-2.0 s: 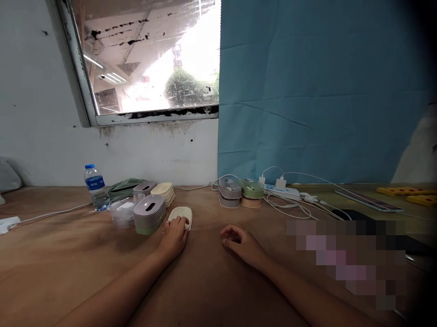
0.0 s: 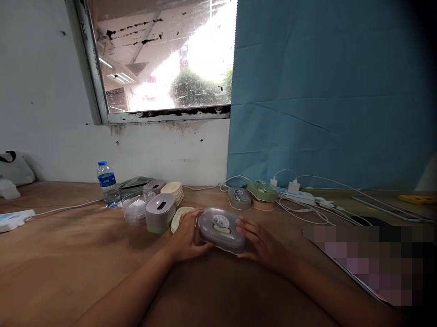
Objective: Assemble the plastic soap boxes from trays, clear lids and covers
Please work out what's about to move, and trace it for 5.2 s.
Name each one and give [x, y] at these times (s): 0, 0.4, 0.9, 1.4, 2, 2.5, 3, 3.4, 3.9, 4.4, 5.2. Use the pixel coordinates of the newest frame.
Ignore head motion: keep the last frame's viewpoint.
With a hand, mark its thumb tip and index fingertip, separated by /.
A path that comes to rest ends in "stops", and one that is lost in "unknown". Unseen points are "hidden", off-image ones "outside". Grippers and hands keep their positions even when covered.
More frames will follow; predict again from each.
grey slotted soap box cover: [222, 230] [221, 243] [224, 247] [225, 266] [226, 268] [226, 268] [226, 268] [226, 268] [226, 268] [220, 265] [226, 250]
clear lid with sticker: [221, 223] [220, 238] [224, 241] [243, 209] [226, 223] [205, 199] [195, 201] [194, 199] stops
cream soap tray: [223, 233] [221, 248] [223, 249] [224, 264] [224, 265] [224, 265] [224, 265] [224, 265] [224, 265] [223, 266] [225, 256]
left hand: [211, 246]/[205, 212] [212, 267]/[207, 217] [215, 269]/[208, 219] [209, 278]/[217, 236] [194, 221]/[197, 222] [188, 227]/[192, 226] [190, 227]/[192, 228] [190, 227]/[192, 228] [190, 229]/[193, 226] [208, 257]/[213, 230] [210, 272]/[212, 225]
right hand: [241, 255]/[234, 231] [246, 266]/[235, 247] [241, 270]/[229, 225] [252, 216]/[238, 212] [237, 214]/[236, 214] [209, 198]/[209, 196] [199, 202]/[198, 199] [195, 205]/[195, 202] [193, 200]/[193, 197] [231, 302]/[211, 237] [239, 278]/[223, 223]

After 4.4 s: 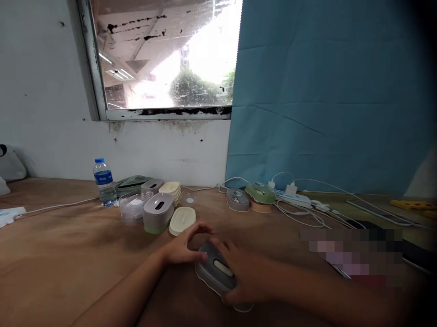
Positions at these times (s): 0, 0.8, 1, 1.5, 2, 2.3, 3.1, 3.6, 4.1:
grey slotted soap box cover: [220, 268] [226, 253] [239, 234] [253, 226] [250, 223] [235, 229] [232, 234] [229, 231] [209, 198]
cream soap tray: [223, 269] [225, 259] [225, 260] [233, 270] [197, 214] [187, 217] stops
left hand: [208, 260]/[213, 231] [210, 275]/[212, 227] [207, 278]/[212, 233] [207, 280]/[217, 277] [199, 234]/[200, 233] [192, 229]/[192, 229] [190, 229]/[191, 228] [190, 228]/[192, 223] [192, 234]/[194, 222]
right hand: [231, 306]/[211, 239] [240, 281]/[224, 225] [253, 258]/[237, 215] [264, 225]/[244, 221] [255, 232]/[247, 214] [237, 243]/[236, 230] [243, 253]/[235, 237] [235, 252]/[231, 238] [202, 206]/[209, 202]

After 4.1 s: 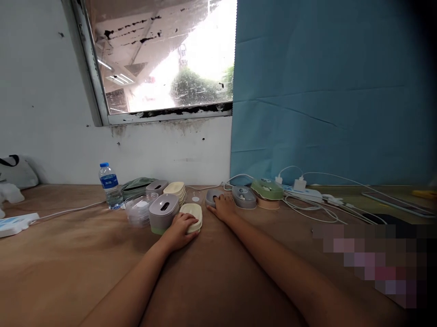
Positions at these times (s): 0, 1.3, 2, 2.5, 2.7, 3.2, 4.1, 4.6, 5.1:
grey slotted soap box cover: [244, 196] [244, 196] [244, 196] [244, 196] [244, 196] [244, 196] [246, 207] [258, 231] [254, 253]
clear lid with sticker: [244, 192] [244, 192] [244, 192] [244, 192] [244, 192] [244, 192] [246, 202] [258, 224] [252, 244]
cream soap tray: hidden hidden hidden hidden hidden hidden hidden [255, 235] [248, 254]
left hand: [198, 233]/[200, 222] [198, 235]/[199, 229] [201, 234]/[201, 228] [201, 235]/[200, 228] [199, 232]/[197, 228] [197, 232]/[197, 225] [202, 231]/[203, 218] [235, 255]/[230, 233] [241, 274]/[223, 225]
right hand: [208, 206]/[214, 201] [210, 229]/[205, 219] [210, 228]/[206, 217] [210, 229]/[206, 216] [208, 233]/[201, 219] [222, 218]/[216, 206] [257, 227]/[247, 206] [259, 244]/[260, 216] [263, 277]/[246, 231]

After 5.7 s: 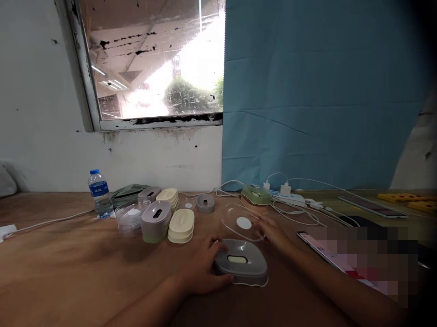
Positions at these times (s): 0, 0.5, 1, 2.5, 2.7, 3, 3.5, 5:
grey slotted soap box cover: [240, 261] [237, 259] [222, 267] [226, 266] [226, 266] [227, 266] [225, 257] [236, 233]
clear lid with sticker: [243, 223] [190, 195] [185, 201] [186, 202] stops
cream soap tray: [238, 261] [236, 259] hidden hidden hidden hidden [225, 258] [227, 261]
left hand: [233, 284]/[230, 253] [232, 282]/[230, 261] [231, 284]/[233, 250] [232, 286]/[232, 257] [232, 285]/[231, 260] [232, 284]/[231, 260] [218, 284]/[214, 236] [218, 287]/[214, 238]
right hand: [251, 217]/[246, 215] [191, 193]/[193, 192] [182, 199]/[184, 196] [189, 207]/[189, 203] unknown

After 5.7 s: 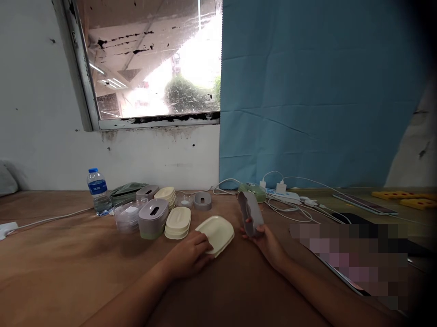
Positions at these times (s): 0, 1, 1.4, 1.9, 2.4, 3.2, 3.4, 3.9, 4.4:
grey slotted soap box cover: [250, 214] [238, 213] [213, 190] [204, 189] [204, 194] stops
cream soap tray: [215, 235] [180, 216] stops
left hand: [212, 256]/[215, 252] [187, 226]/[185, 223] [187, 229]/[187, 223] [188, 229]/[186, 224] [187, 229]/[186, 224] [189, 226]/[188, 221] [186, 225]/[188, 222] [187, 228]/[190, 225] [187, 228]/[191, 227]
right hand: [256, 223]/[247, 222] [238, 233]/[235, 220] [207, 203]/[210, 194] [200, 201]/[204, 193] [203, 199]/[206, 195] [206, 199]/[210, 187] [227, 196]/[229, 184] [250, 196]/[265, 189] [248, 199]/[266, 195]

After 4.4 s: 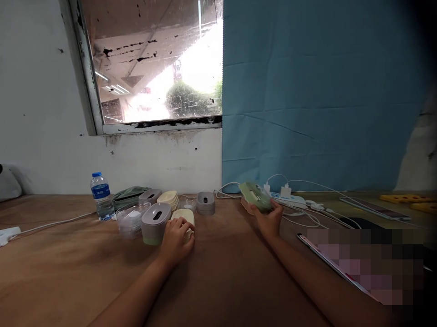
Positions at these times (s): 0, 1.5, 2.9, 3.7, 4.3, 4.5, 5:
green soap box with cream tray: [256, 197] [225, 273] [227, 281] stops
clear lid with sticker: [257, 193] [223, 242] [195, 191] [194, 198] [194, 202] [194, 203] [198, 202]
left hand: [191, 234]/[195, 232] [209, 243]/[203, 245] [197, 194]/[196, 196] unknown
right hand: [253, 204]/[271, 199] [251, 288]/[236, 229] [252, 230]/[248, 239] [246, 237]/[247, 246] [247, 238]/[248, 248] [248, 241]/[245, 250] [258, 320]/[227, 253]

